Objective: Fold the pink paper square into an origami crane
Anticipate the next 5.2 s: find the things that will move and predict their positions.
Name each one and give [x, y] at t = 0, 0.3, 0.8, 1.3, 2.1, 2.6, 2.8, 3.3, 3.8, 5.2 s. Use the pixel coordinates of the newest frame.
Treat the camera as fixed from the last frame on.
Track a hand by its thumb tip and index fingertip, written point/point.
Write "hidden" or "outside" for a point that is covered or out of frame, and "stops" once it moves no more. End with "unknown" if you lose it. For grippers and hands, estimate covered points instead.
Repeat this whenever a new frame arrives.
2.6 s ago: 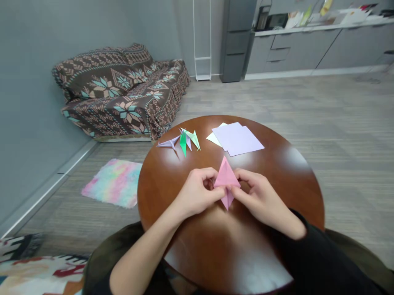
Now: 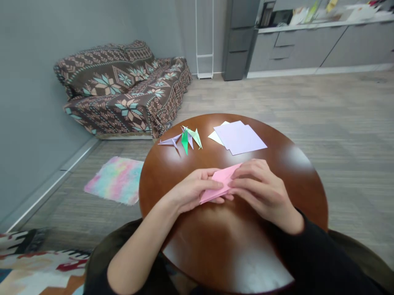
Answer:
pink origami paper: [220, 183] [222, 187] [225, 177] [233, 168] [230, 171] [229, 173] stops
left hand: [228, 187]/[234, 180] [233, 190]/[233, 192] [225, 172]/[221, 162] [227, 174]/[223, 166] [227, 185]/[225, 175] [229, 181]/[221, 182] [230, 180]/[222, 182] [230, 182]/[220, 184] [232, 183]/[214, 181] [227, 174]/[226, 177]
right hand: [232, 187]/[231, 189] [228, 189]/[231, 193] [232, 181]/[234, 186] [238, 175]/[241, 177] [233, 183]/[234, 180] [231, 180]/[233, 186] [232, 181]/[234, 187] [230, 184]/[237, 190] [228, 184]/[237, 188] [229, 179]/[236, 190]

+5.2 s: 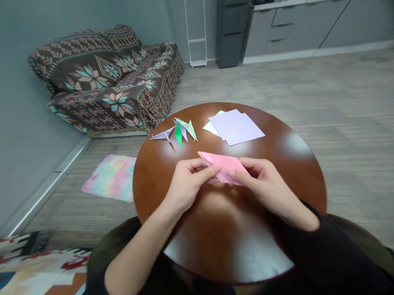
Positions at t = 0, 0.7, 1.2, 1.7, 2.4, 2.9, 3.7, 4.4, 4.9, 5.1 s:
pink origami paper: [225, 167] [224, 168] [222, 165] [224, 166] [224, 169] [224, 166] [223, 173] [225, 177] [230, 171] [231, 173]
left hand: [222, 167]/[222, 170] [225, 171]/[219, 181] [224, 171]/[218, 179] [222, 166]/[217, 180] [223, 167]/[214, 173] [210, 158]/[205, 163] [222, 167]/[217, 172] [217, 165]/[213, 171] [238, 190]/[233, 177] [231, 179]/[223, 177]
right hand: [225, 173]/[232, 184] [228, 169]/[233, 182] [222, 176]/[227, 183] [223, 173]/[224, 180] [224, 174]/[227, 185] [227, 172]/[234, 184] [221, 181]/[223, 183] [225, 183]/[227, 189] [226, 177]/[236, 184] [226, 177]/[228, 177]

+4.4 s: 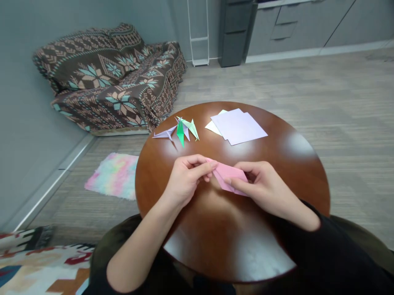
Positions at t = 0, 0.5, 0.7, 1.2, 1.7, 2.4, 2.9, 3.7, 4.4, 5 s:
pink origami paper: [228, 176] [233, 170] [234, 172] [227, 176] [225, 176] [227, 189] [228, 175] [227, 174] [206, 164] [206, 164]
left hand: [220, 164]/[215, 170] [241, 189]/[235, 176] [233, 178]/[225, 176] [231, 178]/[220, 184] [225, 173]/[213, 182] [229, 181]/[222, 189] [229, 168]/[220, 184] [225, 166]/[216, 179] [216, 160]/[209, 175] [224, 166]/[217, 179]
right hand: [227, 182]/[230, 188] [228, 176]/[238, 183] [229, 176]/[230, 176] [233, 168]/[233, 174] [237, 167]/[238, 170] [232, 187]/[234, 193] [228, 174]/[235, 181] [226, 178]/[232, 182] [227, 174]/[231, 167] [225, 177]/[229, 175]

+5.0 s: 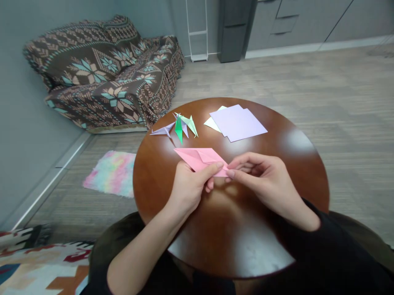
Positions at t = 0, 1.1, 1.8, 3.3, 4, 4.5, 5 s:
pink origami paper: [204, 161] [205, 160] [207, 161] [199, 155] [237, 160] stops
left hand: [224, 162]/[216, 176] [223, 162]/[218, 176] [227, 164]/[220, 177] [220, 159]/[212, 172] [230, 173]/[222, 179] [230, 170]/[229, 173] [223, 169]/[218, 178]
right hand: [224, 174]/[229, 172] [228, 171]/[232, 167] [224, 174]/[231, 182] [234, 182]/[235, 183] [236, 166]/[235, 162] [234, 167]/[236, 169] [226, 172]/[224, 171]

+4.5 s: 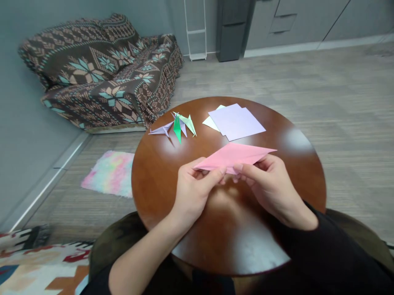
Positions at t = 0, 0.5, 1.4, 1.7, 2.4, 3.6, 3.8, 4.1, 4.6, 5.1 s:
pink origami paper: [234, 157] [232, 160] [233, 158] [218, 157] [219, 159] [226, 175] [212, 158] [207, 165] [211, 171] [203, 164]
left hand: [227, 169]/[226, 173] [221, 168]/[216, 177] [229, 175]/[222, 187] [233, 181]/[229, 186] [233, 182]/[228, 185] [236, 183]/[235, 180] [225, 167]/[221, 171] [218, 163]/[210, 174] [218, 166]/[214, 168] [207, 156]/[199, 164]
right hand: [232, 166]/[234, 168] [223, 171]/[221, 170] [224, 172]/[229, 176] [219, 174]/[225, 173] [221, 168]/[229, 177] [245, 149]/[247, 154] [230, 158]/[229, 155] [220, 169]/[221, 175] [222, 171]/[222, 176] [223, 169]/[225, 174]

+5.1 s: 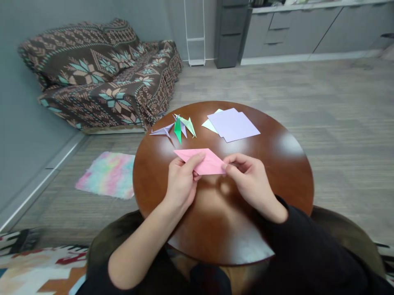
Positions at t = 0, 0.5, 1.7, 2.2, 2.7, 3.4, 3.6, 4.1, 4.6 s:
pink origami paper: [203, 161] [220, 150] [217, 155] [212, 152] [212, 153] stops
left hand: [207, 153]/[199, 161] [197, 142]/[206, 142] [210, 152]/[211, 155] [215, 162]/[212, 161] [214, 161]/[212, 163] [217, 161]/[198, 169] [214, 161]/[209, 154] [218, 166]/[215, 160] [217, 165]/[215, 163]
right hand: [221, 166]/[223, 170] [233, 156]/[229, 157] [224, 154]/[227, 159] [220, 165]/[226, 166] [221, 164]/[227, 168] [220, 163]/[238, 169] [220, 162]/[233, 164] [222, 162]/[229, 163] [221, 164]/[229, 169]

